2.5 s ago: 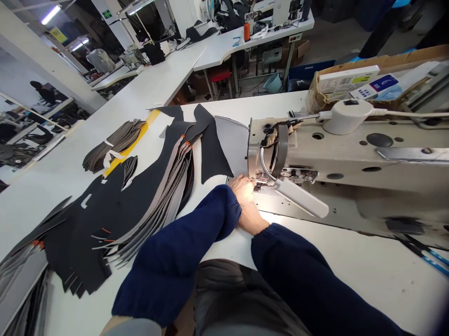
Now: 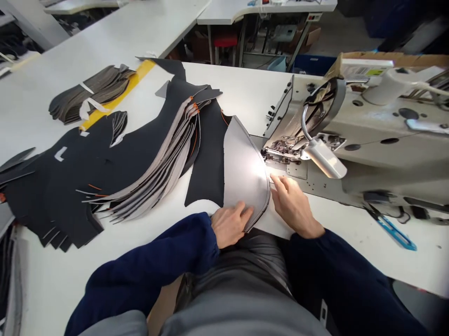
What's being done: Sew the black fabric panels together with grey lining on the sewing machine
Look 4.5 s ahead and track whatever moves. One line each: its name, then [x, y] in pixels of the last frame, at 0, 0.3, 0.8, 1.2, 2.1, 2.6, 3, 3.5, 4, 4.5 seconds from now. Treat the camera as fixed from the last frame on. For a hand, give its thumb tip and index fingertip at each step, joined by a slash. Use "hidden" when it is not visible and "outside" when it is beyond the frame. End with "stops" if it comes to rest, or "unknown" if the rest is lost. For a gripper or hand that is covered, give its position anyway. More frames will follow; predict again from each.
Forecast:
black fabric panel with grey lining: [232, 168] [224, 158] [226, 143] [233, 139] [243, 126] [236, 135] [238, 137] [238, 131] [236, 133] [234, 131]
stack of black panels with orange piping: [154, 154] [154, 154] [154, 154] [154, 154] [154, 154] [145, 144] [162, 134] stops
left hand: [245, 233]/[252, 208] [248, 212]/[250, 211] [235, 172]/[245, 178] [233, 166]/[239, 169] [247, 155]/[247, 161] [193, 127]/[189, 116] [225, 154]/[218, 144] [256, 160]/[249, 162] [248, 166]/[238, 173] [239, 171]/[258, 168]
right hand: [272, 193]/[266, 182] [257, 200]/[244, 189] [262, 185]/[250, 175] [254, 182]/[248, 173] [265, 172]/[261, 163] [265, 171]/[260, 163] [261, 174]/[255, 170] [265, 175]/[256, 170] [259, 179]/[254, 173] [258, 182]/[255, 186]

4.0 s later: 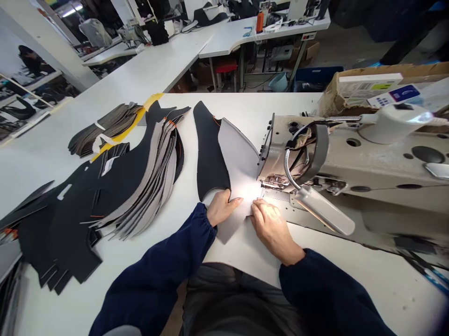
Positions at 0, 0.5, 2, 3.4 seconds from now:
black fabric panel with grey lining: [227, 163] [225, 160] [221, 158] [217, 157]
left hand: [241, 199]/[231, 206] [233, 203]/[253, 199] [253, 196]/[261, 191] [244, 188]/[258, 191]
right hand: [255, 214]/[250, 206] [253, 217]/[252, 221] [260, 215]/[256, 213] [266, 213]/[259, 205]

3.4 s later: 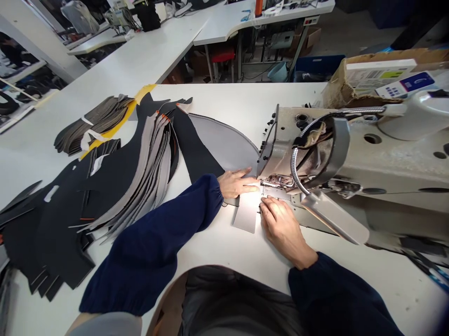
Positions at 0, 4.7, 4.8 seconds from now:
left hand: [243, 186]/[257, 189] [257, 206]/[256, 187] [256, 208]/[256, 191]
right hand: [266, 214]/[259, 204] [236, 242]/[231, 241] [238, 240]/[233, 241]

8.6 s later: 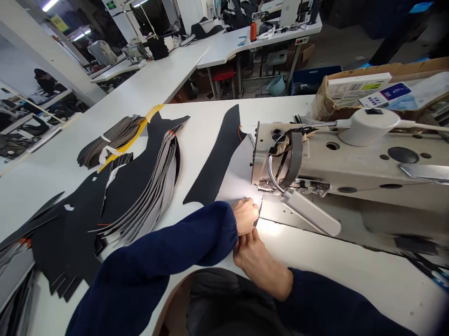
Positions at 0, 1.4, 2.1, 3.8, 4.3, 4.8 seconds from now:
black fabric panel with orange piping: [217, 163] [206, 162] [204, 163] [204, 162] [204, 157] [205, 152]
grey lining piece: [239, 177] [234, 168] [232, 165] [233, 159] [233, 155] [234, 151]
left hand: [249, 220]/[251, 214] [251, 213]/[255, 207] [242, 212]/[250, 208] [251, 207]/[251, 204] unknown
right hand: [244, 247]/[238, 236] [256, 220]/[252, 213] [261, 212]/[255, 208] [228, 213]/[226, 210] unknown

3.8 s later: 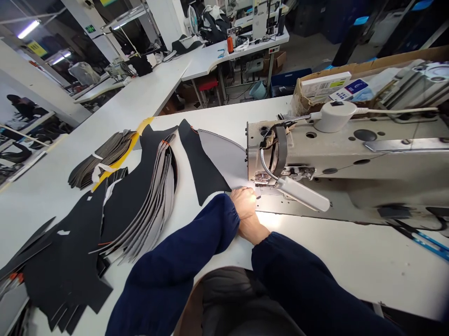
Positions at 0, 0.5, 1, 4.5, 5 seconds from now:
black fabric panel with orange piping: [201, 166] [201, 161] [201, 157] hidden hidden
black fabric panel with orange piping: hidden hidden hidden [173, 205] [182, 211]
grey lining piece: hidden hidden hidden [59, 230] [184, 195]

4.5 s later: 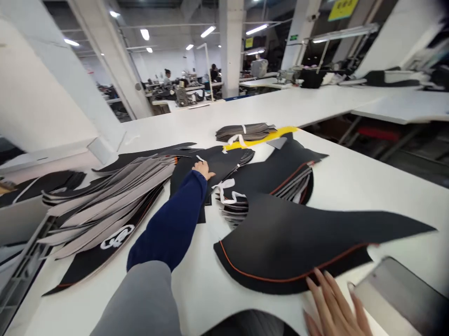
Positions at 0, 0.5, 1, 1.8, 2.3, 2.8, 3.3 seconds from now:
black fabric panel with orange piping: [302, 238] [291, 245] [340, 265] [359, 279] [359, 280] [353, 279] [361, 274]
grey lining piece: [207, 163] [340, 253] outside outside outside [375, 334] [386, 327]
left hand: [212, 172]/[204, 165] [307, 278]/[327, 280] outside/[416, 326] outside outside outside outside
right hand: [306, 303]/[303, 271] [307, 316]/[299, 293] outside outside outside outside outside

